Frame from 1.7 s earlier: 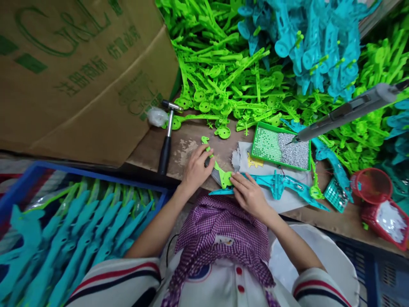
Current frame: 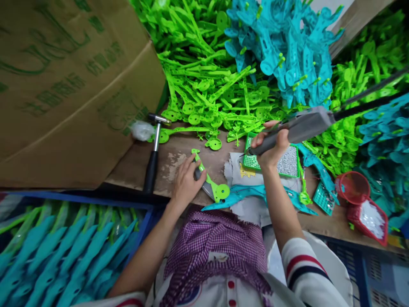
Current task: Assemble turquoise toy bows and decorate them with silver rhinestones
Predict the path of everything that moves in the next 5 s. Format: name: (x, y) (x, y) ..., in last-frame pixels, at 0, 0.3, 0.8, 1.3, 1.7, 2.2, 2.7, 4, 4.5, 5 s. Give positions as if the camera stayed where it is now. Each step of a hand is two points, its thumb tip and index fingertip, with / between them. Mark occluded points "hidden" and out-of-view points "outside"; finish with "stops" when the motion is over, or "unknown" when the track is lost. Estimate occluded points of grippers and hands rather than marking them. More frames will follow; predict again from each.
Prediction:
gray electric screwdriver: (294, 130) (216, 112) (200, 110) (193, 113) (199, 111) (203, 112) (203, 113) (199, 113) (196, 115) (299, 143)
turquoise toy bow with green limbs: (261, 192) (266, 191) (263, 191) (262, 190) (262, 190) (263, 189) (262, 190) (262, 190) (252, 191) (267, 191)
left hand: (205, 171)/(203, 163) (204, 171)/(203, 162) (203, 172)/(203, 163) (203, 173)/(203, 163) (204, 173)/(203, 163) (203, 172)/(202, 164) (204, 173)/(202, 163) (204, 173)/(203, 164) (203, 172)/(202, 163) (227, 206)/(232, 193)
right hand: (277, 124)/(258, 122) (199, 112)/(195, 118) (183, 110)/(183, 119) (176, 115)/(178, 123) (182, 113)/(182, 122) (187, 111)/(185, 120) (183, 114)/(183, 121) (177, 116)/(180, 125) (180, 116)/(186, 129) (288, 139)/(277, 139)

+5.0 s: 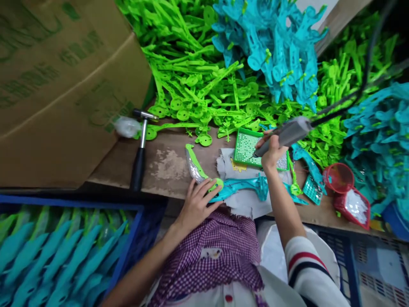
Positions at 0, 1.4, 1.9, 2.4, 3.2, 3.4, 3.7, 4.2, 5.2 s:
gray electric screwdriver: (285, 136) (260, 136) (238, 138) (212, 142) (280, 138) (280, 139) (280, 139) (302, 149) (234, 148)
left hand: (219, 201)/(224, 188) (221, 197)/(224, 185) (221, 197)/(223, 186) (221, 197)/(224, 187) (226, 180)/(226, 178) (223, 177)/(222, 177) (213, 172)/(211, 173) (216, 181)/(221, 174) (203, 171)/(205, 174)
right hand: (274, 132)/(264, 133) (244, 141)/(231, 138) (203, 145)/(205, 145) (186, 155)/(197, 158) (274, 136)/(267, 137) (274, 138)/(266, 138) (274, 138)/(265, 140) (294, 149)/(275, 143) (202, 163)/(198, 158)

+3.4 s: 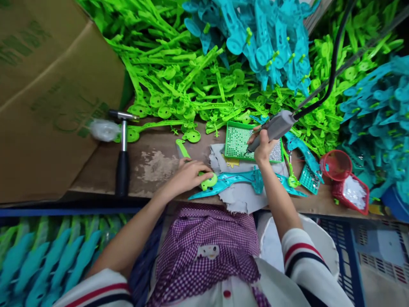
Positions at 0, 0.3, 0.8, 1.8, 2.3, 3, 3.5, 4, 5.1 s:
gray electric screwdriver: (273, 130) (273, 130) (295, 139) (222, 142) (184, 160) (284, 169) (227, 175) (273, 155) (294, 80)
turquoise toy bow with green limbs: (253, 178) (245, 176) (245, 176) (246, 176) (240, 176) (232, 177) (248, 176) (235, 173) (217, 182)
left hand: (213, 174)/(213, 174) (202, 170)/(201, 170) (204, 179)/(209, 171) (192, 169)/(195, 172) unknown
right hand: (262, 129)/(255, 130) (261, 128)/(254, 132) (280, 140)/(262, 134) (177, 163)/(178, 157) (150, 187)/(160, 177) (243, 185)/(236, 171) (211, 199)/(203, 182) (253, 162)/(248, 159) (279, 185)/(279, 177)

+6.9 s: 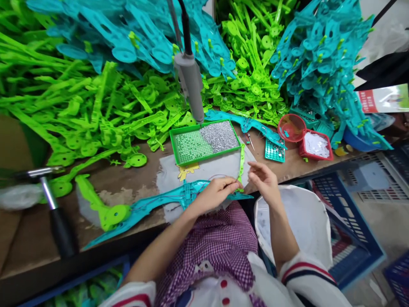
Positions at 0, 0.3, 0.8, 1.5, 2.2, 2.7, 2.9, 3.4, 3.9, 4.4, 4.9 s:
left hand: (239, 183)/(243, 187) (232, 188)/(235, 186) (235, 184)/(236, 185) (238, 178)/(239, 179) (245, 187)/(245, 174) (245, 189)/(245, 176) (245, 189)/(245, 176) (243, 190)/(246, 177) (243, 182)/(243, 169) (251, 171)/(254, 169) (250, 190)/(251, 190)
right hand: (247, 175)/(245, 167) (237, 185)/(237, 184) (238, 184)/(236, 185) (242, 180)/(241, 180) (245, 155)/(244, 157) (245, 158)/(245, 159) (245, 157)/(245, 159) (245, 159)/(243, 158) stops

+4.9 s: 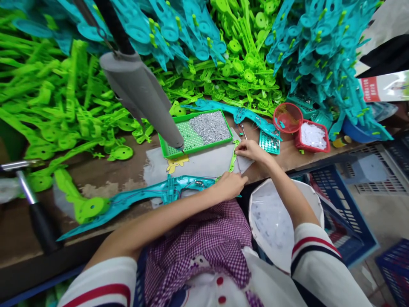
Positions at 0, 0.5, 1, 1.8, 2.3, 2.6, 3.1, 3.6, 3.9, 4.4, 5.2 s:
left hand: (242, 183)/(243, 183) (234, 181)/(229, 183) (218, 174)/(221, 171) (232, 165)/(230, 166) (228, 167)/(228, 168) (228, 169)/(228, 168) (231, 171)/(230, 171) (230, 171)/(227, 171) (230, 172)/(229, 168) stops
right hand: (235, 153)/(235, 152) (235, 153)/(235, 152) (235, 153)/(235, 152) (236, 153)/(235, 152) (236, 153)/(235, 152) (236, 153)/(235, 152) (236, 155)/(235, 153) (237, 155)/(235, 153) (236, 155)/(235, 153) (237, 156)/(234, 153) (235, 168)/(231, 164)

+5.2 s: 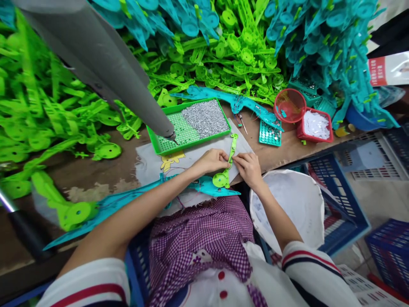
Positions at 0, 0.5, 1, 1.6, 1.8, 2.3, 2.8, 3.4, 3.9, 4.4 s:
turquoise toy bow with green limbs: (162, 184) (162, 186) (165, 188) (162, 190) (162, 190) (161, 189) (160, 188) (162, 196) (162, 196) (165, 194)
left hand: (230, 166)/(228, 162) (231, 166)/(228, 162) (221, 177)/(223, 177) (207, 185)/(220, 178) (205, 185)/(217, 178) (202, 187)/(213, 183) (197, 187)/(210, 184) (192, 180)/(202, 185) (194, 176)/(201, 184) (196, 179)/(201, 184)
right hand: (235, 162)/(231, 158) (232, 164)/(231, 159) (230, 164)/(232, 160) (229, 165)/(231, 160) (229, 165)/(231, 159) (228, 168)/(229, 159) (217, 186)/(211, 183) (216, 188)/(211, 186) (216, 187)/(211, 186) (219, 189)/(212, 184)

